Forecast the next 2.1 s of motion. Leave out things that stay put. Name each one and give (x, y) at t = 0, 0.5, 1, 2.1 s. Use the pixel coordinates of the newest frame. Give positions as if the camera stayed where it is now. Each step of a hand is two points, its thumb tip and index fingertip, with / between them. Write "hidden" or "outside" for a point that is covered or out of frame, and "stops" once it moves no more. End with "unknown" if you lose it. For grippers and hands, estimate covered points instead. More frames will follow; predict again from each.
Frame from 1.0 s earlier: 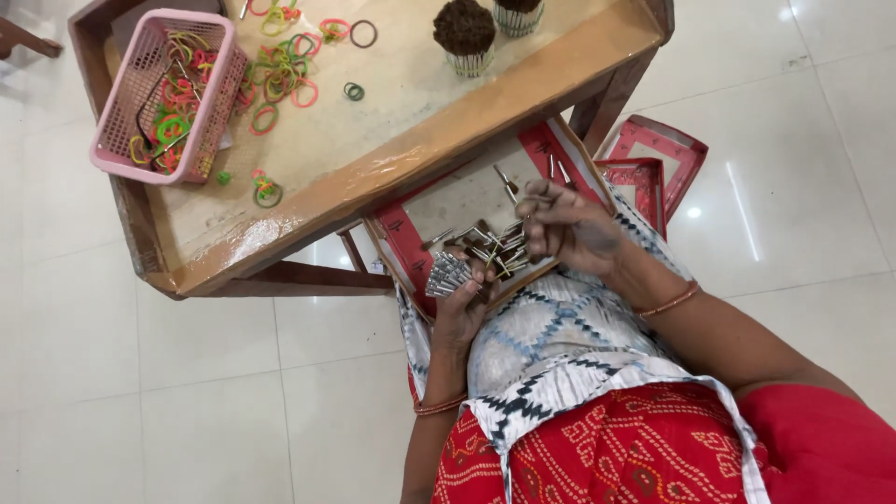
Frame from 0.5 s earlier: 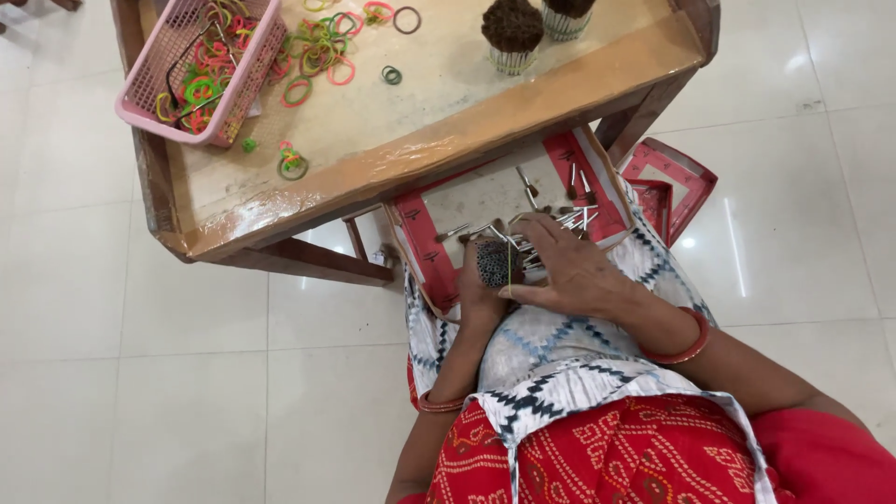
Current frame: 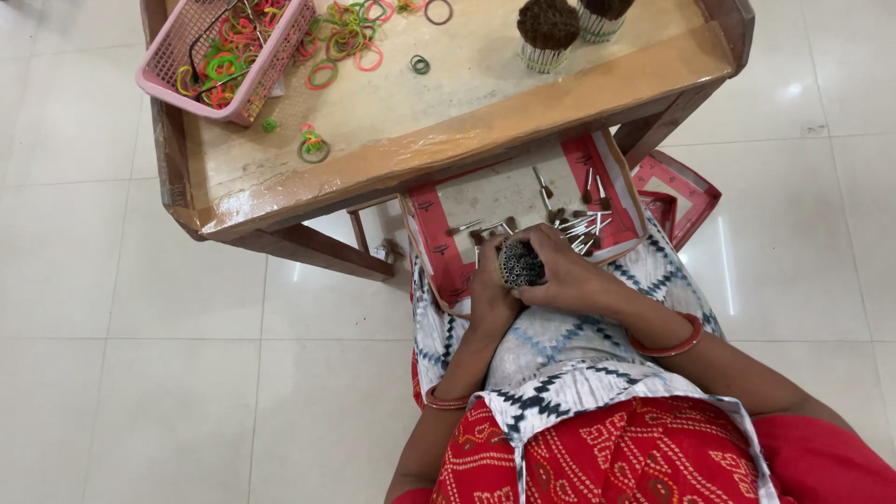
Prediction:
bundle of metal-stemmed brown brushes: (522, 263) (508, 268) (485, 248) (518, 47)
left hand: (527, 273)/(507, 236) (525, 264)/(509, 231) (521, 242)/(496, 224) (494, 258)/(478, 227)
right hand: (519, 295)/(514, 244) (495, 297)/(481, 237) (522, 217)/(492, 232) (474, 50)/(493, 37)

